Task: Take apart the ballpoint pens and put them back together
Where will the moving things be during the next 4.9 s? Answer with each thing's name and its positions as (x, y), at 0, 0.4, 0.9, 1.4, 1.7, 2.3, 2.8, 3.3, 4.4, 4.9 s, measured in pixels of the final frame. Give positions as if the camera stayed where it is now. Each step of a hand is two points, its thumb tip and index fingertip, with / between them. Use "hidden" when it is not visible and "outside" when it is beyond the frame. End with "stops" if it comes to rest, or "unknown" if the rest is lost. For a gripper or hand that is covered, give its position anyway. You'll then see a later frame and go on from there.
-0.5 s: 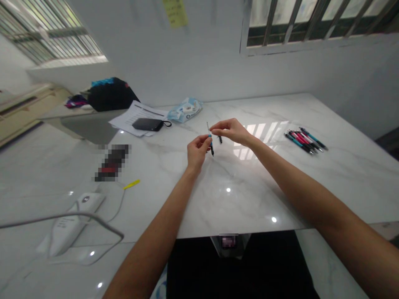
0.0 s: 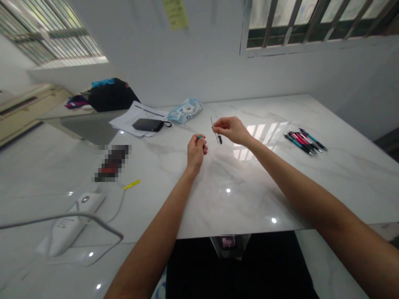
blue pen barrel with black grip: (201, 139) (188, 141) (202, 143) (213, 132) (214, 131) (214, 130) (206, 125) (205, 138) (222, 129) (233, 118)
thin ink refill: (214, 130) (221, 147) (230, 144) (227, 141) (226, 143) (223, 145) stops
left hand: (206, 136)/(205, 139) (200, 132)/(197, 136) (212, 142)/(211, 141) (214, 138)/(214, 137) (215, 137)/(214, 135) (215, 137)/(215, 137) (208, 127)/(213, 122) (206, 132)/(206, 127) (224, 139)/(218, 137) (219, 138)/(217, 137)
right hand: (211, 130)/(213, 130) (219, 146)/(217, 144) (232, 140)/(230, 139) (228, 140)/(229, 139) (226, 145)/(228, 143) (225, 142)/(224, 143) (225, 143)/(224, 143) (223, 143)/(223, 143) (217, 115)/(222, 118) (235, 119)/(234, 118)

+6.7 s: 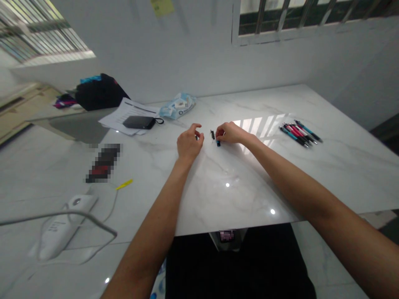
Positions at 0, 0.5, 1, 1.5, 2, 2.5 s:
left hand: (202, 135)/(203, 128) (190, 133)/(190, 126) (191, 133)/(192, 127) (193, 133)/(194, 128) (200, 134)/(202, 128) (205, 138)/(208, 135)
right hand: (218, 139)/(216, 139) (217, 139)/(215, 139) (216, 139)/(214, 140) (214, 140)/(212, 140) (267, 120)/(267, 120) (313, 130)/(317, 132)

